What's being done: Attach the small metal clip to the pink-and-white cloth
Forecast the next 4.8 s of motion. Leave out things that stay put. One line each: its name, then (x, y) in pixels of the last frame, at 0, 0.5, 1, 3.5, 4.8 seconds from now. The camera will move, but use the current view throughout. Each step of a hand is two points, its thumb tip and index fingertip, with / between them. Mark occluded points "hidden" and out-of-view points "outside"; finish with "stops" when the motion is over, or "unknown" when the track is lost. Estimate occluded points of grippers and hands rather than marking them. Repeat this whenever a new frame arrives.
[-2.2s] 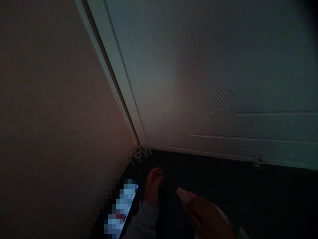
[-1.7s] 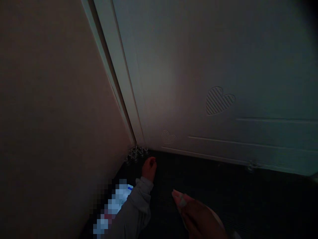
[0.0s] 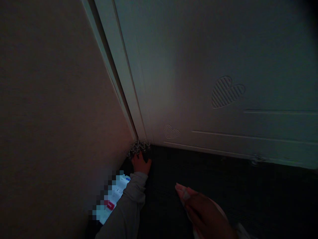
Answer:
pink-and-white cloth: (189, 195) (189, 197) (203, 218) (206, 209) (202, 214)
small shiny metal clip: hidden (139, 152) (150, 165) outside hidden
left hand: (149, 159)/(140, 152) (149, 158)/(142, 152) (159, 172)/(156, 165) (196, 213)/(190, 203) (187, 203)/(189, 202)
right hand: (188, 208)/(183, 209) (188, 208)/(185, 212) (194, 209)/(191, 207) (217, 213)/(202, 199) (207, 228)/(204, 199)

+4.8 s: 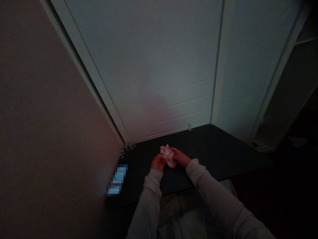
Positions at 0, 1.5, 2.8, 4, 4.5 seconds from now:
right hand: (171, 158)/(168, 149) (170, 156)/(169, 155) (170, 159)/(167, 158) stops

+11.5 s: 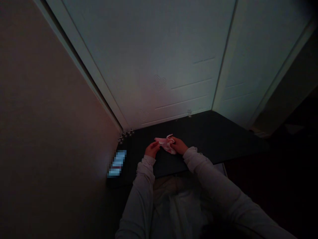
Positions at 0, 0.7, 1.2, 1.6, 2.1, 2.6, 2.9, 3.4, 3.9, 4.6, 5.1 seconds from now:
pink-and-white cloth: (167, 144) (166, 143) (165, 143) (167, 144) (168, 147) (168, 147) (167, 147) (171, 141) (174, 138) (170, 140) (170, 139)
right hand: (170, 145)/(167, 142) (170, 141)/(169, 143) (165, 147)/(165, 143) (168, 141)/(164, 140) (169, 143)/(167, 144) (168, 145)/(167, 144) (169, 145)/(167, 145) (171, 137)/(169, 136) (175, 135)/(176, 134) (170, 140)/(173, 137) (169, 142)/(168, 141)

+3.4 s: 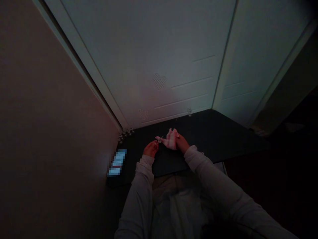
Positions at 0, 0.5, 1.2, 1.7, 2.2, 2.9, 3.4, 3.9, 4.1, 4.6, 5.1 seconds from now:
right hand: (171, 136)/(169, 135) (175, 134)/(176, 133) (170, 139)/(173, 136) (169, 141)/(168, 140) (166, 144)/(164, 142) (167, 147)/(166, 145) (167, 150)/(163, 144) (168, 148)/(166, 146) (168, 146)/(168, 146) (168, 143)/(166, 145) (165, 150)/(163, 142)

